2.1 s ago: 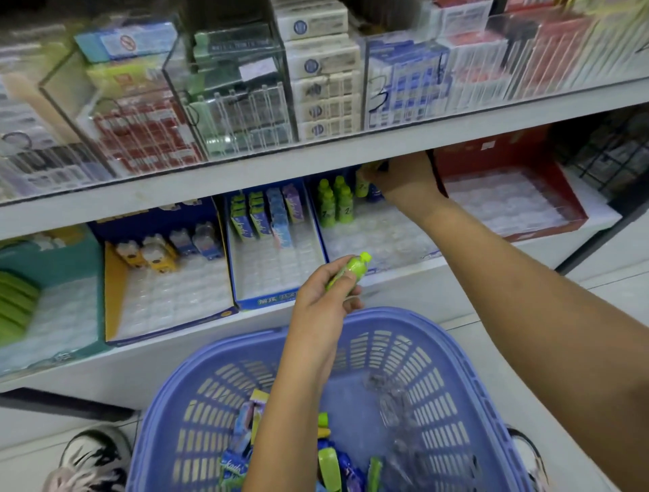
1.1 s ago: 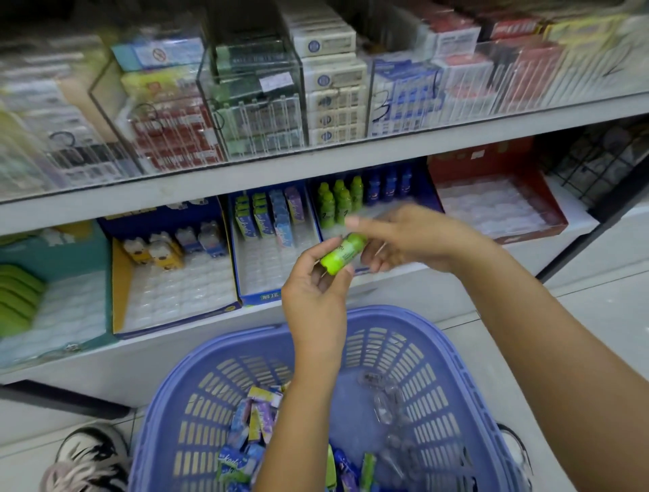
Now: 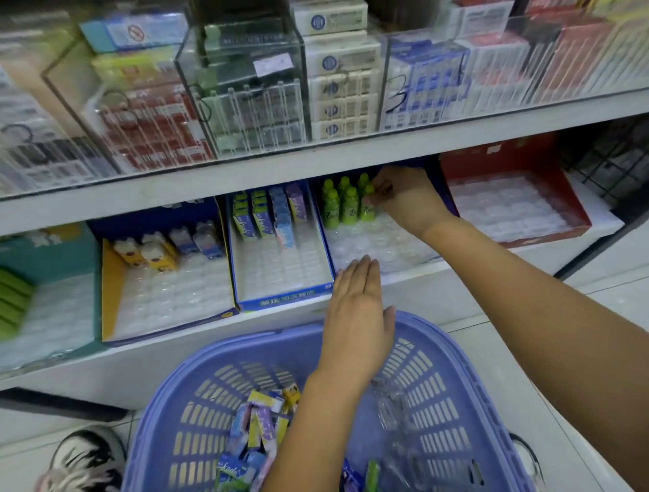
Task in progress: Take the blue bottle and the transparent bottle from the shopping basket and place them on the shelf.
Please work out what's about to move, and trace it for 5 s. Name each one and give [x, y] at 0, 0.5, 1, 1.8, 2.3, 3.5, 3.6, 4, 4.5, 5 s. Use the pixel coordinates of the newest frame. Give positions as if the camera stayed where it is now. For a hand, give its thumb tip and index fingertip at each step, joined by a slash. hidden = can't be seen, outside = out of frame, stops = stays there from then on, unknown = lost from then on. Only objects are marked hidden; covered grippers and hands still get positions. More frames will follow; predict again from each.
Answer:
small blue bottle: hidden outside outside [369, 450] [384, 333] [388, 198] stops
small blue bottle: hidden hidden hidden [345, 414] [333, 312] [359, 280] [361, 280] [365, 272] [400, 202] [404, 194]
left hand: [391, 295]/[372, 247] [360, 330]/[363, 328] [339, 469]/[354, 458] [341, 417]/[338, 431] [353, 317]/[366, 322] [351, 278]/[381, 273] [353, 279]/[380, 272] [363, 271]/[360, 268] [399, 281]/[381, 246] [396, 300]/[378, 254]
right hand: [365, 199]/[371, 192] [358, 292]/[375, 290] outside [367, 439]/[374, 439] [363, 317]/[363, 327] [382, 199]/[385, 184] [380, 198]/[383, 182] [370, 238]/[365, 222] [391, 207]/[401, 179] [398, 201]/[415, 182]

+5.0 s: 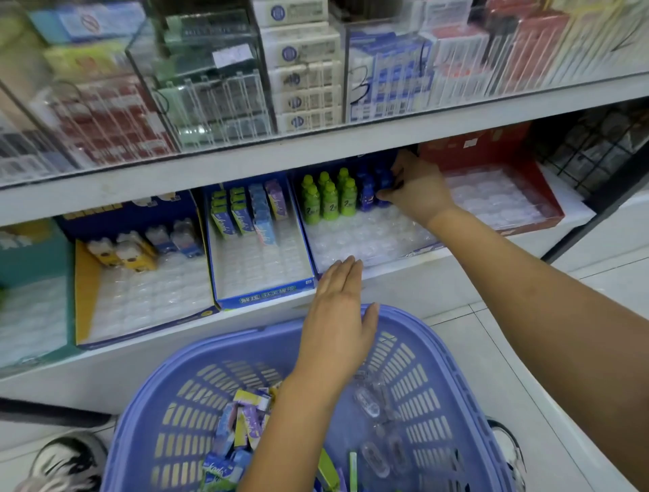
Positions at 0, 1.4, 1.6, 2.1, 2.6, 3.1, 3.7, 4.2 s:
clear plastic bottle: hidden [361, 392] [365, 402] [464, 226] [448, 163] [441, 172] [434, 170] [434, 170]
clear plastic bottle: hidden [368, 458] [361, 434] [423, 278] [480, 220] [465, 211] [464, 192] [438, 176]
left hand: [376, 293]/[358, 248] [363, 461]/[360, 449] [359, 442]/[349, 436] [441, 286]/[426, 295] [499, 218]/[475, 226] [487, 201]/[461, 219] [495, 223]/[465, 202] [507, 254]/[475, 212]
right hand: [379, 195]/[395, 177] [366, 415]/[368, 398] [367, 402]/[355, 391] [469, 229]/[454, 205] [458, 165]/[447, 151] [448, 175]/[438, 157] [474, 177]/[480, 173] [442, 176]/[453, 162]

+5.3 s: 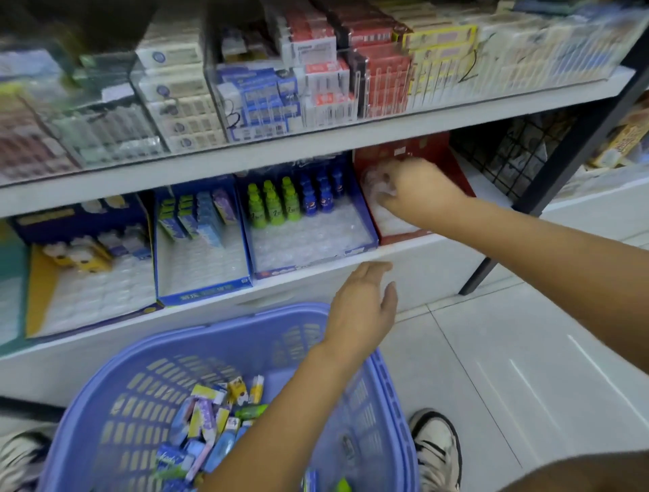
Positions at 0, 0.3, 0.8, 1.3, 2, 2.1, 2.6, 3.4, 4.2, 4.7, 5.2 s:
clear plastic bottle: hidden hidden hidden [319, 421] [378, 197] [406, 182] [414, 187] [393, 176] stops
clear plastic bottle: hidden hidden [312, 380] [311, 376] [340, 295] [355, 259] [408, 221] [409, 223] [411, 168] [400, 185] [400, 186]
left hand: [389, 284]/[388, 263] [328, 352]/[333, 352] [297, 411]/[320, 387] [313, 402]/[320, 379] [353, 268]/[351, 289] [371, 248]/[366, 261] [423, 220]/[398, 211] [425, 222]/[399, 212] [412, 228]/[409, 208] [420, 251]/[416, 212] [294, 340]/[300, 335]
right hand: [373, 191]/[379, 184] [310, 336]/[315, 333] [335, 438]/[337, 434] [318, 430]/[326, 428] [388, 193]/[373, 181] [408, 177]/[401, 171] [404, 190]/[413, 192] [395, 170]/[401, 162] [410, 158]/[417, 161] [396, 181]/[406, 175] [304, 320]/[324, 315]

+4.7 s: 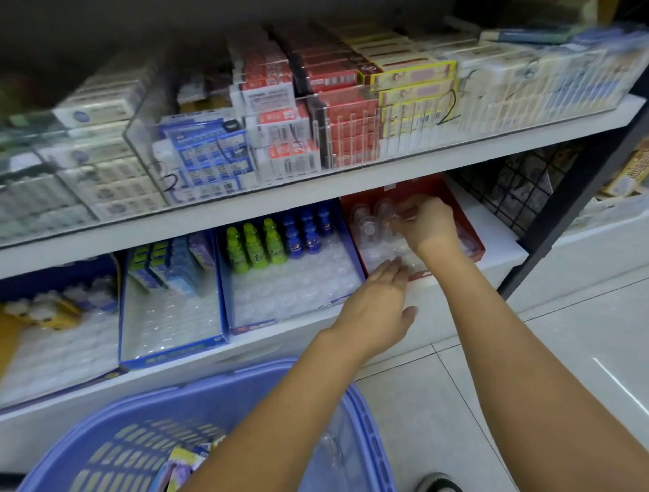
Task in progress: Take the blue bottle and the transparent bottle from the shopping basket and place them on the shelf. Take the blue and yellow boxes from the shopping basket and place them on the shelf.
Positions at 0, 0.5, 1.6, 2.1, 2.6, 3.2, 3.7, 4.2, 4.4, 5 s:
clear plastic bottle: hidden hidden hidden [288, 450] [335, 283] [403, 228] [403, 234] [404, 237] [405, 236] [402, 241]
clear plastic bottle: hidden hidden hidden [270, 422] [260, 333] [350, 233] [369, 233] [373, 239] [375, 244] [378, 246]
left hand: [415, 299]/[408, 254] [276, 403]/[283, 396] [298, 442]/[304, 420] [265, 445]/[272, 429] [271, 333]/[286, 351] [362, 219]/[348, 214] [383, 240]/[375, 218] [379, 244]/[372, 216] [374, 264]/[376, 222] [208, 483]/[213, 466]
right hand: [386, 218]/[398, 212] [276, 394]/[302, 384] [322, 447]/[328, 429] [290, 462]/[287, 455] [328, 283]/[325, 277] [407, 235]/[398, 216] [413, 238]/[392, 222] [407, 245]/[393, 216] [401, 246]/[402, 207] outside/[263, 479]

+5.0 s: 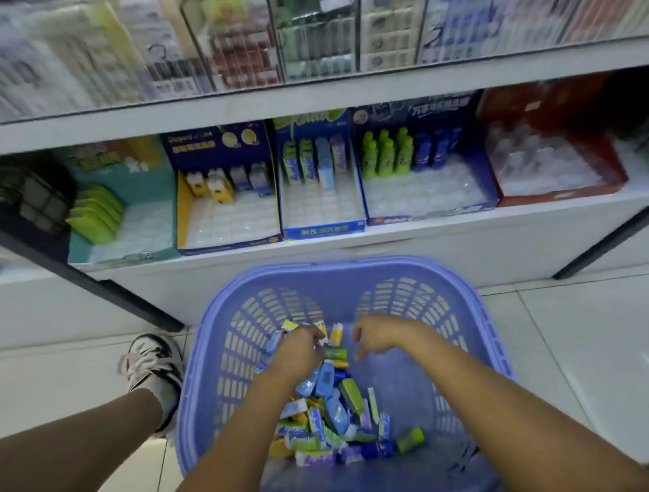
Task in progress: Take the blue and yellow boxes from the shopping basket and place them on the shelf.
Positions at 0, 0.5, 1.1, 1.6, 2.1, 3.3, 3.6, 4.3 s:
lime green oblong eraser case: [352, 396] [351, 388] [301, 275] [127, 211] [83, 238] stops
light blue oblong eraser case: [324, 379] [329, 376] [268, 285] [54, 286] [37, 307] [160, 189] [168, 191] [162, 190]
left hand: [320, 346]/[321, 337] [335, 386]/[320, 358] [267, 272]/[283, 275] [65, 272]/[77, 270] [51, 302]/[52, 293] [168, 251]/[147, 231] [168, 252]/[150, 232] [271, 306]/[277, 317]
right hand: [355, 355]/[365, 350] [349, 399]/[357, 390] [290, 272]/[289, 265] [111, 208]/[118, 196] [77, 236]/[77, 222] [163, 184]/[161, 176] [172, 181]/[183, 181] [297, 303]/[298, 299]

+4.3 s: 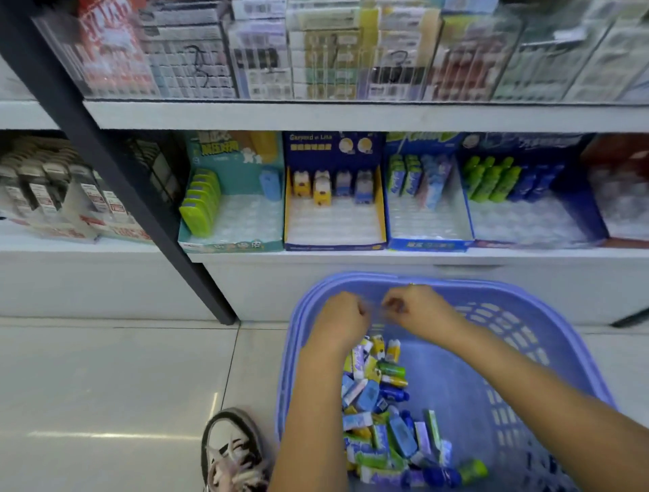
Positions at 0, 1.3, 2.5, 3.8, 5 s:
yellow and white mini carton: [392, 351] [441, 332] [302, 192] hidden [300, 185]
yellow and white mini carton: [378, 347] [405, 339] [280, 242] [300, 199] [300, 199]
left hand: [362, 313]/[366, 324] [405, 346]/[396, 337] [294, 237]/[279, 224] [344, 250]/[329, 227] [377, 372]/[377, 368]
right hand: [385, 313]/[383, 309] [439, 324]/[440, 320] [301, 184]/[297, 176] [300, 193]/[301, 192] [412, 391]/[410, 394]

